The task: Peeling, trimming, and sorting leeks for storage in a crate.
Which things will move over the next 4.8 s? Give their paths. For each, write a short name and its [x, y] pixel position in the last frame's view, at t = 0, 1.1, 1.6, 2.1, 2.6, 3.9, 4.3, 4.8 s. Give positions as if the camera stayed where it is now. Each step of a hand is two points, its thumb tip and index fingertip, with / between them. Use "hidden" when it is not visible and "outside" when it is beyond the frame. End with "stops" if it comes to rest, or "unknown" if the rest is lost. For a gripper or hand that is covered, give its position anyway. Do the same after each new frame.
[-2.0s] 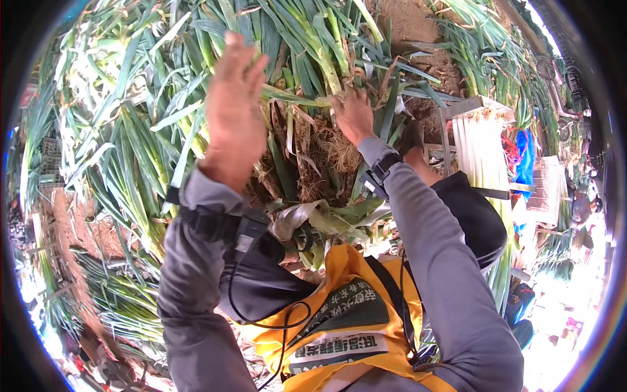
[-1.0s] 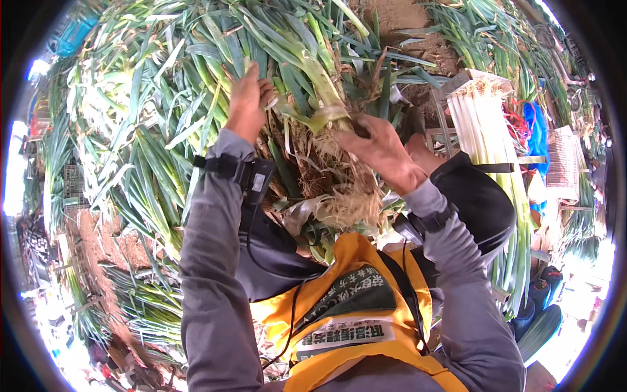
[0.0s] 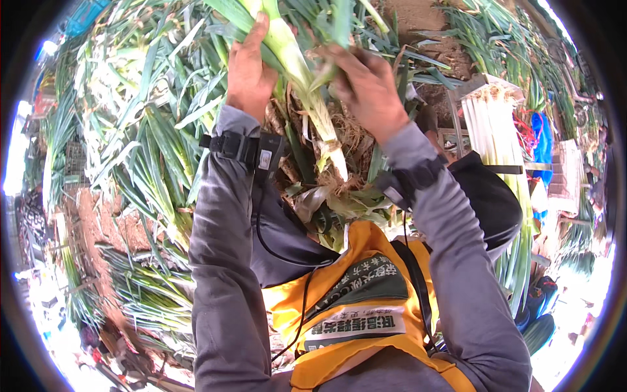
long leek with a straight white stalk: [298, 73] [246, 76] [259, 72] [257, 73] [269, 42] [274, 84] [254, 96] [251, 107]
left hand: [261, 18]/[270, 16] [188, 25]/[199, 20] [206, 17]/[216, 12] [210, 19]/[213, 15] [247, 19]/[241, 6] [226, 25]/[224, 22] [189, 41]/[201, 40] [207, 52]/[193, 50]
right hand: [334, 57]/[326, 66] [311, 145]/[320, 134] [316, 148]/[323, 136] [370, 206]/[369, 197] [285, 73]/[277, 49] [371, 163]/[368, 166] [341, 167]/[345, 155] [341, 180]/[353, 168]

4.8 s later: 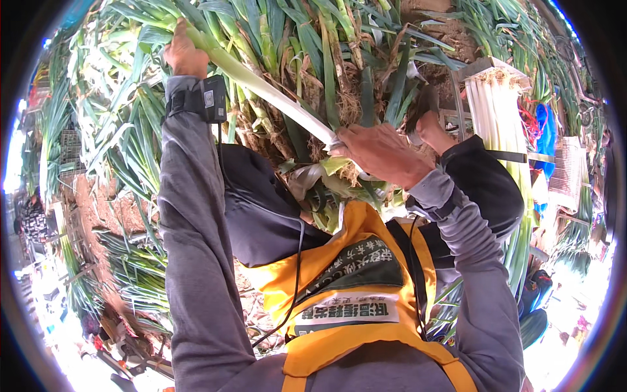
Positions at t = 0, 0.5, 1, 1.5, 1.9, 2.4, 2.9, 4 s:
long leek with a straight white stalk: [245, 78] [250, 80] [277, 60] [271, 57] [259, 62] [245, 65] [227, 96] [233, 58]
left hand: [202, 26]/[188, 24] [177, 30]/[176, 35] outside outside outside [148, 36]/[157, 30] [163, 58]/[161, 55] [147, 32]/[142, 32]
right hand: [338, 155]/[351, 144] [388, 183]/[389, 180] [339, 72]/[343, 62] [364, 96]/[358, 95] [381, 153]/[389, 143] [345, 136]/[341, 110] [343, 179]/[336, 168] [353, 161]/[352, 147]

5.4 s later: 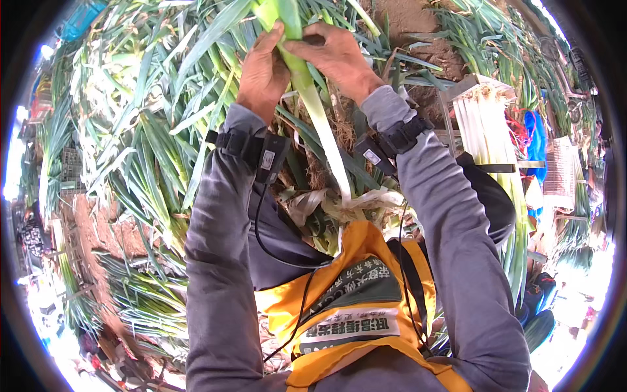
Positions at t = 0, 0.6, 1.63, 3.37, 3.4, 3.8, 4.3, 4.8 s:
long leek with a straight white stalk: [306, 88] [250, 98] [270, 90] [254, 95] [254, 96] [244, 82] [258, 76] [387, 69]
left hand: [275, 28]/[281, 25] [216, 29]/[215, 30] [212, 27]/[197, 23] [168, 55]/[155, 58] [166, 57]/[154, 60] [150, 69]/[164, 64] [160, 58]/[181, 48] [311, 47]/[321, 48]
right hand: [290, 50]/[301, 43] [382, 135]/[390, 128] [293, 113]/[297, 105] [351, 165]/[353, 159] [353, 164]/[354, 158] [358, 190]/[352, 180] [321, 155]/[321, 141] [360, 56]/[354, 47]

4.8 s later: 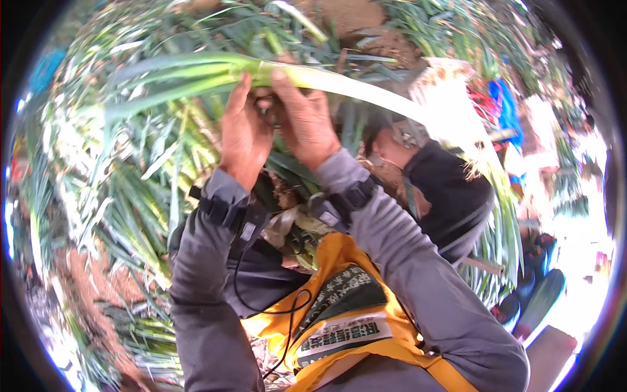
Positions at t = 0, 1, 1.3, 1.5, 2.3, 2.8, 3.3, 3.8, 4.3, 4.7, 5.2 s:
long leek with a straight white stalk: [318, 80] [466, 176] [461, 173] [460, 171] [458, 174] [456, 180] [458, 171] hidden hidden hidden hidden
leek with a bent root end: [290, 83] [290, 83] [290, 83] [290, 83] [290, 83] [290, 83] [290, 83] [290, 83] [290, 83] [284, 90] [264, 114]
left hand: [239, 77]/[251, 75] [324, 111]/[324, 115] [399, 105]/[396, 111] [435, 102]/[426, 109] [432, 104]/[425, 108] [434, 107]/[429, 114] [398, 97]/[390, 102] [265, 51]/[270, 57] [195, 75]/[208, 76] [186, 102]/[199, 97] [217, 101]/[223, 102]
right hand: [285, 76]/[280, 66] [476, 210]/[481, 209] [468, 204]/[475, 208] [465, 204]/[472, 210] [470, 207]/[476, 218] [462, 228]/[468, 230] [463, 205]/[470, 207] [514, 143]/[511, 131] [309, 91]/[316, 88] [288, 110]/[300, 100] [276, 144]/[278, 141]

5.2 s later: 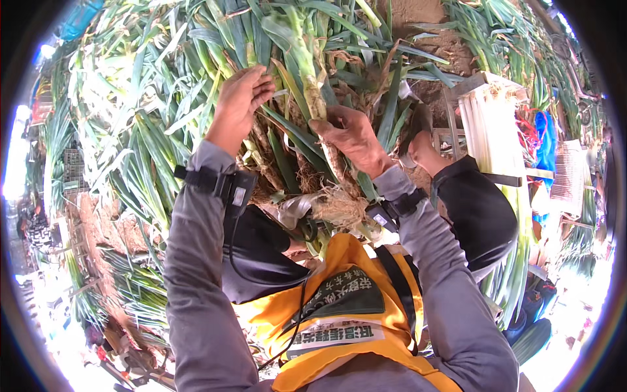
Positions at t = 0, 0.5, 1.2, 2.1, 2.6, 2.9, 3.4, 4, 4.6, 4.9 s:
leek with a bent root end: [312, 90] [291, 112] [293, 98] [269, 97] [282, 102] [265, 75] [271, 92] [303, 106] [260, 89] [234, 94]
left hand: [261, 65]/[268, 67] [232, 44]/[252, 44] [258, 53]/[267, 43] [224, 40]/[225, 32] [257, 45]/[249, 40] [230, 38]/[216, 41] [240, 47]/[238, 44] [281, 46]/[288, 46] [202, 30]/[211, 25] [159, 39]/[171, 33]
right hand: [318, 126]/[320, 122] [307, 166]/[317, 145] [314, 145]/[319, 130] [354, 201]/[356, 192] [282, 87]/[294, 80] [330, 135]/[329, 135] [383, 189]/[386, 185] [309, 77]/[312, 79] [336, 125]/[331, 126] [346, 181]/[346, 181]

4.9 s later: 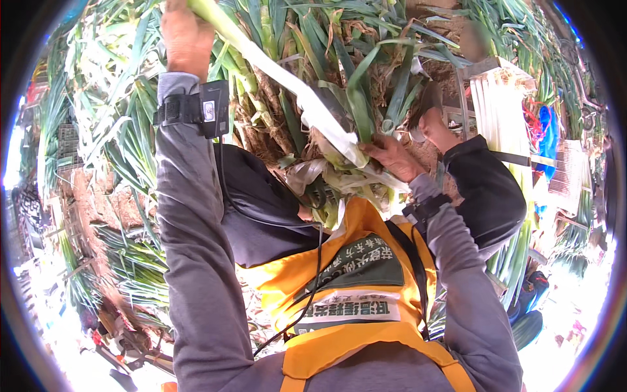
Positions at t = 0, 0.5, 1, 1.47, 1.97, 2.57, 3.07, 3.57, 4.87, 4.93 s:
leek with a bent root end: [250, 51] [249, 44] [230, 73] [267, 67] [244, 42] [257, 49] [262, 53] [274, 35] [265, 31] [263, 31]
left hand: outside outside [171, 37]/[181, 37] [191, 20]/[205, 24] [155, 10]/[165, 10] outside outside outside outside outside
right hand: [361, 146]/[360, 147] [342, 95]/[347, 68] [306, 145]/[326, 146] [375, 186]/[380, 184] [366, 120]/[365, 116] [336, 101]/[326, 91] [381, 102]/[378, 102] [349, 86]/[356, 69] [366, 155]/[370, 148] [374, 160]/[377, 152]

